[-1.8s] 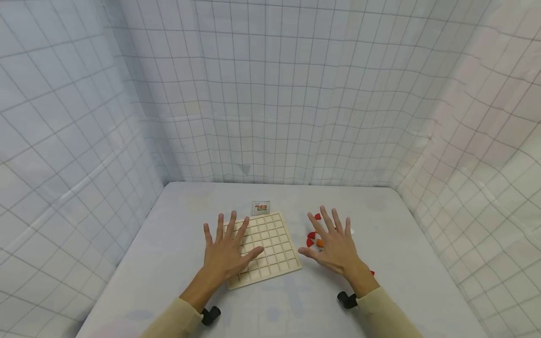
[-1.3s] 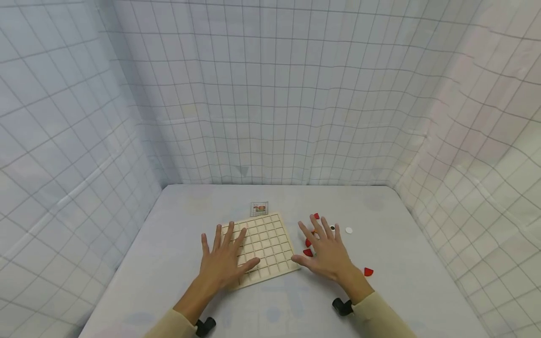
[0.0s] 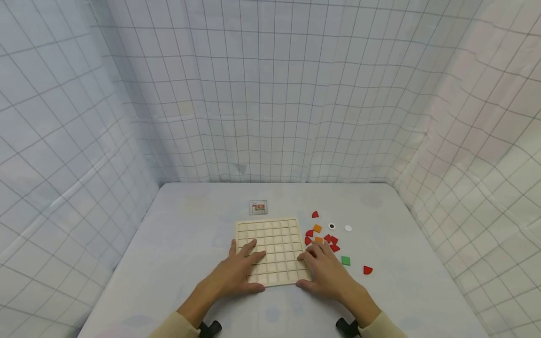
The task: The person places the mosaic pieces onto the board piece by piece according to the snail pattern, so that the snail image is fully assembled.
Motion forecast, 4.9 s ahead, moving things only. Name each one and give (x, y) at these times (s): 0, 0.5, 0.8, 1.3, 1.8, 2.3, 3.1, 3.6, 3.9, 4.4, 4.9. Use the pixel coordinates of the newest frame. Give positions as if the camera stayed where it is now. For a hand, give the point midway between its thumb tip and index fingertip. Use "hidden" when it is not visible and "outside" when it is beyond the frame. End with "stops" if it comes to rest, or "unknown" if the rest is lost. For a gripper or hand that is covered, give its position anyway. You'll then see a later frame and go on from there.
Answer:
white round eye piece: (348, 228) (348, 228) (348, 228) (347, 227) (346, 226) (342, 223) (288, 225) (261, 234) (258, 235) stops
right hand: (288, 271) (311, 245) (332, 232) (337, 228) (335, 228) (331, 223) (278, 226) (251, 234) stops

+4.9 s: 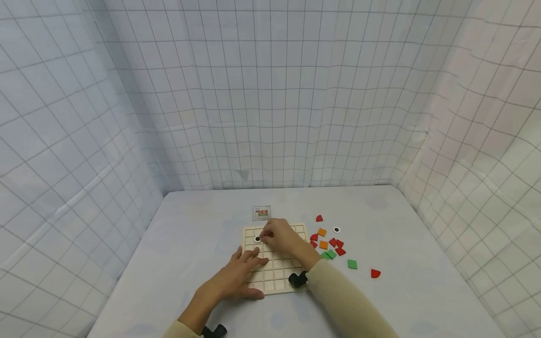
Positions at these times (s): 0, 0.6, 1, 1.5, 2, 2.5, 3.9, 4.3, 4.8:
white round eye piece: (336, 229) (336, 229) (337, 229) (337, 230) (337, 229) (337, 228) (278, 237) (270, 240) (269, 240)
right hand: (253, 237) (288, 229) (317, 228) (326, 231) (327, 231) (327, 230) (268, 240) (260, 242) (260, 241)

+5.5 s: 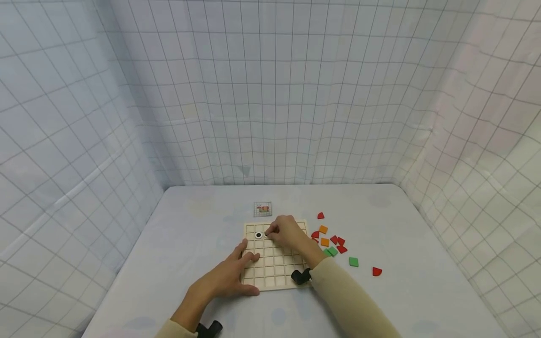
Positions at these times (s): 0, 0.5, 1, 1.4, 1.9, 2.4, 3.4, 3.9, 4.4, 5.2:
red quarter-circle piece: (320, 216) (320, 216) (320, 216) (320, 216) (320, 216) (320, 215) (321, 216) (319, 216) (309, 215) (275, 228)
right hand: (258, 234) (261, 235) (283, 231) (302, 225) (313, 217) (313, 214) (313, 216) (311, 215) (302, 214) (268, 226)

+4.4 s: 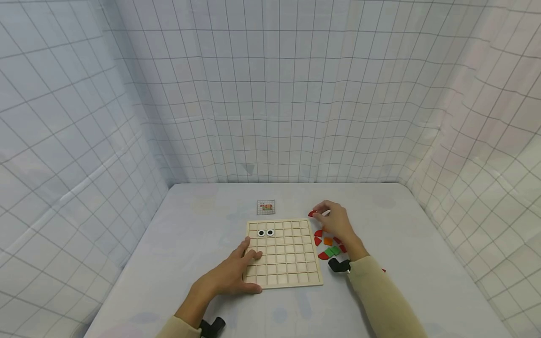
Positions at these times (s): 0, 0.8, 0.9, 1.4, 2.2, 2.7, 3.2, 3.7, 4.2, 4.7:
red quarter-circle piece: (313, 214) (278, 227) (273, 229) (263, 239) stops
right hand: (305, 213) (271, 224) (267, 227) (256, 236) (255, 241) (255, 246) (258, 249) (269, 244) (288, 235) (307, 232)

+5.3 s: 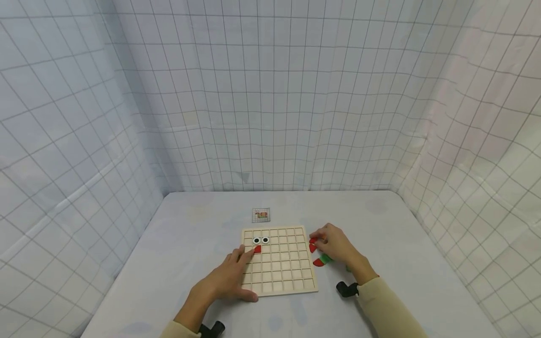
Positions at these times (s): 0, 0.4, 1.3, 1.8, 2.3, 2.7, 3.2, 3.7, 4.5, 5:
red quarter-circle piece: (313, 240) (315, 240) (315, 235) (303, 236) (286, 242) (272, 245) (266, 246) stops
right hand: (304, 241) (305, 242) (302, 238) (291, 238) (276, 243) (262, 244) (257, 243) (256, 247) (261, 251) (270, 250)

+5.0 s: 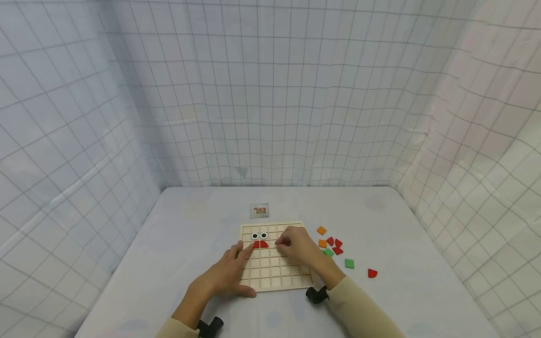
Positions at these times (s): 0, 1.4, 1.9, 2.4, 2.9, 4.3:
green square piece: (323, 255) (323, 255) (323, 255) (323, 255) (314, 251) (268, 253)
right hand: (269, 246) (310, 241) (316, 251) (313, 257) (305, 252) (260, 256)

